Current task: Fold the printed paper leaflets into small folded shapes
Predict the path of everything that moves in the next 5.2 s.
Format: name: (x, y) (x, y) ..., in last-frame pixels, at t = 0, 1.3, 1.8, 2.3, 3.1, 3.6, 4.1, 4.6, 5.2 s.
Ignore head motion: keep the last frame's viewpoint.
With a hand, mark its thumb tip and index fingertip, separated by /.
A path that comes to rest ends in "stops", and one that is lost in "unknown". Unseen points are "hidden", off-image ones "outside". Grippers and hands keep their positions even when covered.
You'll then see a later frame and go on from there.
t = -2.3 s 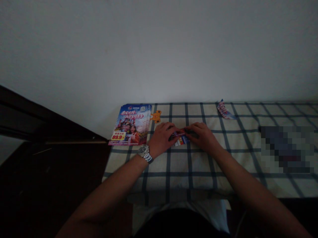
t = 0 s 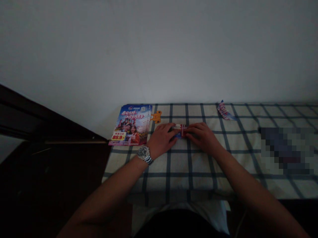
folded colorful paper leaflet: (180, 131) (180, 132) (181, 134) (181, 136) (182, 139) stops

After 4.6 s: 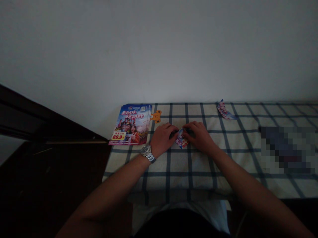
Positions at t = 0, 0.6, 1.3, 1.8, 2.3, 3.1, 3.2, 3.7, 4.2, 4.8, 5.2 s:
right hand: (184, 134)/(183, 128) (185, 134)/(185, 132) (190, 128)/(190, 129) (189, 129)/(191, 130) (189, 130)/(190, 131) (188, 130)/(189, 133) (188, 130)/(189, 133) (189, 130)/(190, 131) (186, 133)/(187, 134) (187, 132)/(186, 132) (186, 134)/(186, 135)

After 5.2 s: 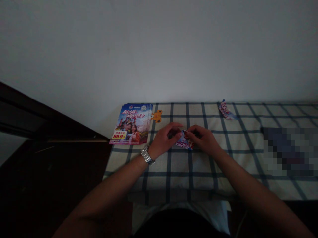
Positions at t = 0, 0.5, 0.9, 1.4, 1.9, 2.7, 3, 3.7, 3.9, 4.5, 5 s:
right hand: (187, 134)/(187, 135) (188, 131)/(187, 130) (189, 130)/(188, 131) (190, 130)/(188, 131) (191, 127)/(189, 131) (187, 132)/(188, 132) stops

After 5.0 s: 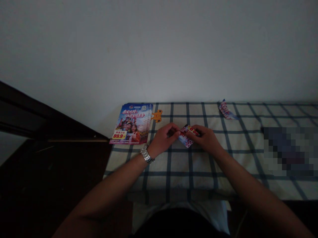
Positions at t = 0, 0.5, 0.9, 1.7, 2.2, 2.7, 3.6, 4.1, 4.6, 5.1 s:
right hand: (186, 134)/(187, 133) (186, 134)/(189, 135) (187, 135)/(191, 138) (186, 136)/(187, 137) (186, 138)/(188, 140) (186, 135)/(186, 135) (187, 135)/(189, 136) (189, 133)/(190, 134) (187, 135)/(189, 138) (186, 135)/(186, 135)

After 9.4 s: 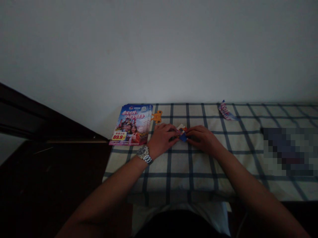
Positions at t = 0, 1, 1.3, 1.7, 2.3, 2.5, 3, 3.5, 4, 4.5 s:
right hand: (188, 140)/(184, 137) (188, 138)/(185, 138) (187, 136)/(185, 135) (186, 134)/(186, 133) (185, 135)/(184, 134) (184, 136)/(184, 134) (183, 135)/(183, 129) (182, 136)/(182, 128) (183, 137)/(183, 130) (183, 137)/(183, 131)

